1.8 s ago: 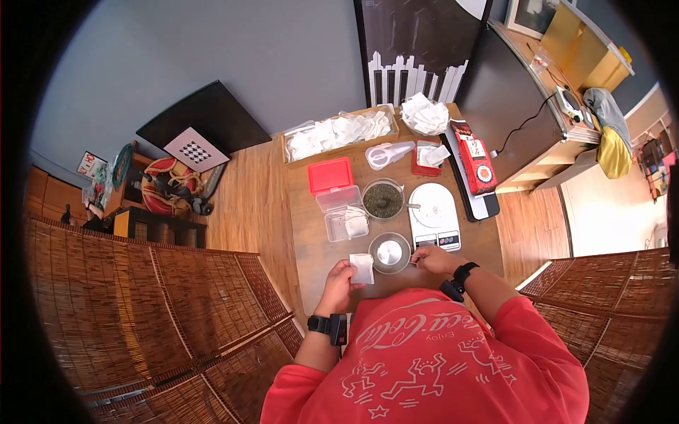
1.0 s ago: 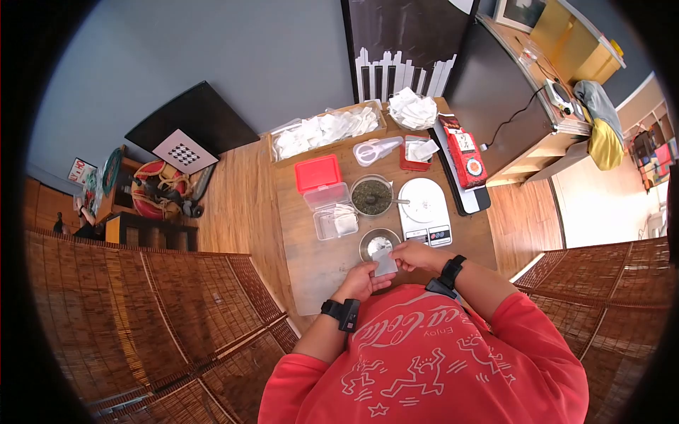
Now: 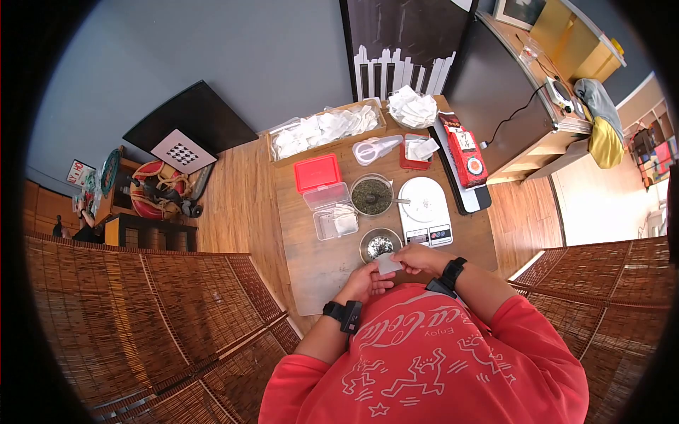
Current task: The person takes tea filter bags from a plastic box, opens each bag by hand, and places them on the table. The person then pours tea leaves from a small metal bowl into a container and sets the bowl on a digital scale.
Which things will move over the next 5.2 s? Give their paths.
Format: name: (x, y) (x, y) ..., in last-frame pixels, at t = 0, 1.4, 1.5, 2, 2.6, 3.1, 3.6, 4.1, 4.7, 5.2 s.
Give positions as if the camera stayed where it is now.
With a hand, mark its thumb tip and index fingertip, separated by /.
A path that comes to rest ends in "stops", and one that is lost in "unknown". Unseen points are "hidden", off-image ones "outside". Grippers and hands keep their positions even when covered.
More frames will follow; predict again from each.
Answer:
white tea filter bag: (387, 264) (340, 270) stops
white tea filter bag: hidden (352, 231) (360, 238) (380, 268) (385, 263) (381, 267) (338, 278) (361, 264) (384, 262) (378, 274)
left hand: (377, 263)/(387, 266) (346, 235)/(344, 232) (355, 244)/(352, 244) (371, 263)/(377, 263) (379, 262)/(387, 264) (380, 265)/(385, 266) (338, 275)/(336, 273) (356, 264)/(355, 260) (379, 244)/(379, 234) (384, 251)/(386, 248)
right hand: (390, 257)/(399, 265) (427, 255)/(423, 259) (418, 254)/(413, 252) (393, 254)/(398, 264) (393, 253)/(402, 263) (396, 261)/(401, 267) (423, 252)/(419, 257) (432, 255)/(431, 251) (408, 244)/(413, 238) (397, 249)/(399, 243)

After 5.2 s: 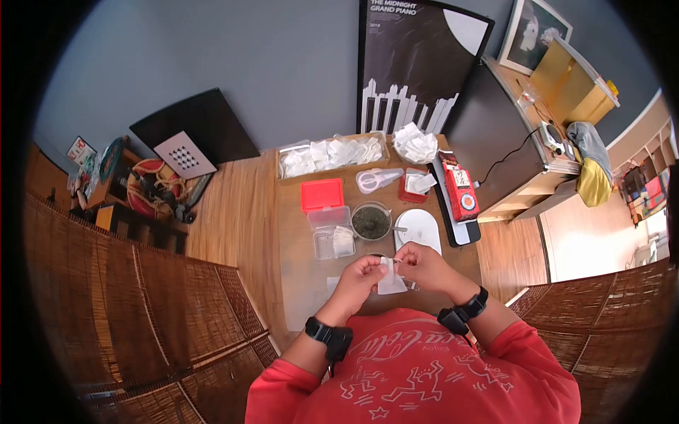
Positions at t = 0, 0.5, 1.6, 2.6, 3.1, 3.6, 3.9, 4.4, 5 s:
white tea filter bag: (390, 277) (383, 286) (338, 289) stops
white tea filter bag: hidden hidden hidden hidden (359, 245) (383, 266) (384, 277) (385, 282) (385, 284)
left hand: (384, 269)/(386, 267) (371, 283)/(371, 284) (333, 287)/(331, 285) (339, 249)/(334, 246) (351, 254)/(348, 251) (378, 271)/(376, 267) (371, 269)/(377, 276) (373, 280)/(380, 287) (376, 284)/(381, 287)
right hand: (395, 268)/(397, 263) (390, 276)/(391, 276) (420, 270)/(417, 269) (439, 269)/(436, 270) (424, 273)/(424, 267) (392, 270)/(394, 267) (390, 268)/(392, 276) (389, 273)/(390, 283) (391, 277)/(396, 284)

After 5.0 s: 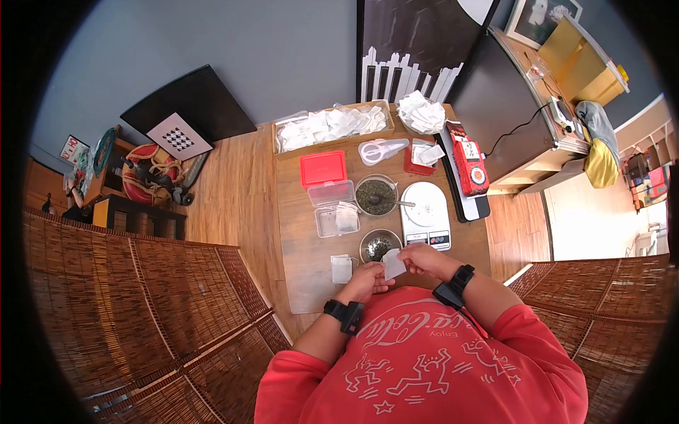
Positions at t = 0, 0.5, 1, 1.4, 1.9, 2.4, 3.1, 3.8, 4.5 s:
white tea filter bag: (393, 264) (387, 255) (388, 251) (390, 260) (390, 264) (348, 270) (340, 268) stops
white tea filter bag: hidden hidden hidden hidden hidden hidden hidden (393, 229) (390, 259)
left hand: (383, 264)/(388, 267) (381, 260)/(382, 260) (381, 254)/(382, 253) (378, 257)/(383, 264) (377, 259)/(386, 265) (343, 269)/(342, 270) (337, 225)/(333, 215) (371, 243)/(368, 237) (379, 250)/(380, 250)
right hand: (399, 256)/(404, 263) (395, 254)/(395, 253) (394, 250)/(394, 250) (395, 252)/(401, 266) (395, 258)/(401, 266) (398, 261)/(397, 264) (426, 250)/(423, 255) (408, 245)/(406, 233) (395, 251)/(400, 257)

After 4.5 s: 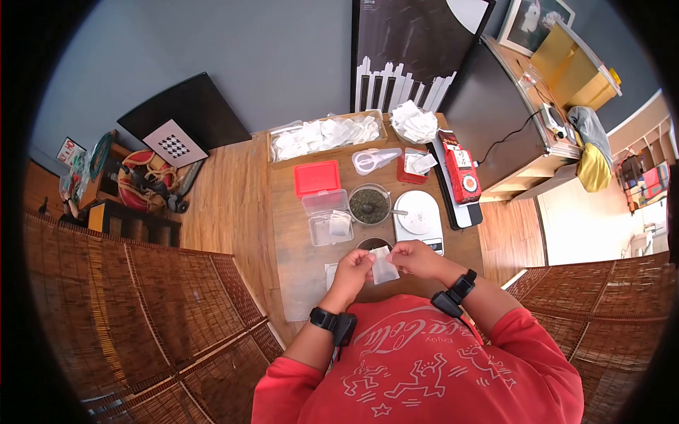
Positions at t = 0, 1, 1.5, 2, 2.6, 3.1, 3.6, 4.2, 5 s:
white tea filter bag: (383, 266) (383, 270) (373, 270) (336, 279) (335, 272) stops
white tea filter bag: hidden hidden hidden hidden hidden (355, 222) (382, 254) (388, 269) (369, 275)
left hand: (372, 258)/(374, 258) (373, 265)/(379, 271) (369, 270)/(371, 273) (329, 280)/(328, 279) (331, 230)/(327, 221) (342, 232)/(339, 229) (370, 258)/(370, 256) (378, 271)/(386, 277) (364, 273)/(368, 277)
right hand: (388, 259)/(393, 265) (387, 263)/(391, 271) (388, 270)/(390, 275) (401, 266)/(401, 270) (416, 265)/(412, 266) (420, 265)/(417, 266) (390, 254)/(393, 256) (390, 258)/(390, 268) (388, 267)/(392, 274)

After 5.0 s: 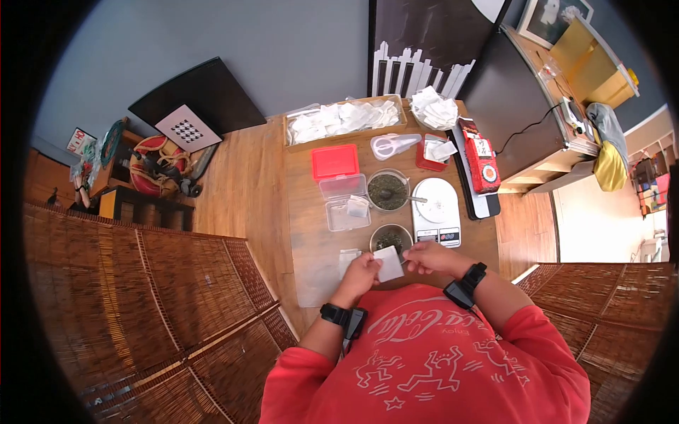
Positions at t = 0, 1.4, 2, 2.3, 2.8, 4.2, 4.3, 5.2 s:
white tea filter bag: (387, 264) (353, 265) (353, 265) (353, 265) (353, 265) hidden hidden hidden
white tea filter bag: hidden hidden (410, 245) (405, 247) (404, 258) (351, 265) stops
white tea filter bag: hidden hidden (359, 205) (359, 205) (359, 205) (359, 205) (359, 205) (397, 235)
left hand: (381, 261)/(384, 265) (352, 210)/(349, 202) (397, 248)/(394, 243) (399, 253)/(396, 249) (390, 250)/(396, 255) (344, 254)/(340, 246) (345, 240)/(341, 228) (388, 239)/(385, 235)
right hand: (406, 255)/(409, 263) (439, 253)/(435, 257) (420, 248)/(419, 236) (416, 247)/(416, 243) (406, 244)/(409, 255) (430, 253)/(426, 259) (434, 251)/(430, 257) (426, 243)/(426, 225)

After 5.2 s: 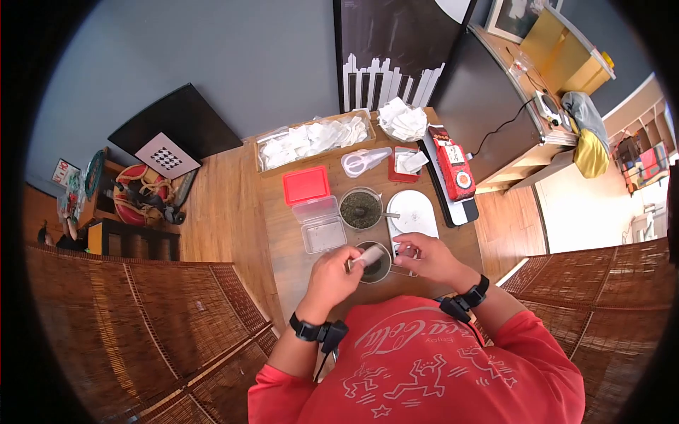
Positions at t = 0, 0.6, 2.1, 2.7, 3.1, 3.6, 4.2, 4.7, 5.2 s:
white tea filter bag: (369, 255) (381, 277) (336, 284) stops
left hand: (359, 261)/(356, 258) (367, 264)/(372, 269) (326, 282)/(323, 280) (338, 299)/(337, 285) (330, 304)/(328, 296) (340, 354)/(340, 351) (343, 361)/(344, 358) (329, 367)/(330, 365) (325, 372)/(328, 369)
right hand: (399, 261)/(398, 243) (377, 267)/(387, 276) (408, 268)/(407, 274) (441, 305)/(441, 308) (421, 273)/(424, 267) (402, 278)/(401, 273) (403, 283)/(411, 281) (404, 284)/(409, 284) (402, 288)/(408, 289)

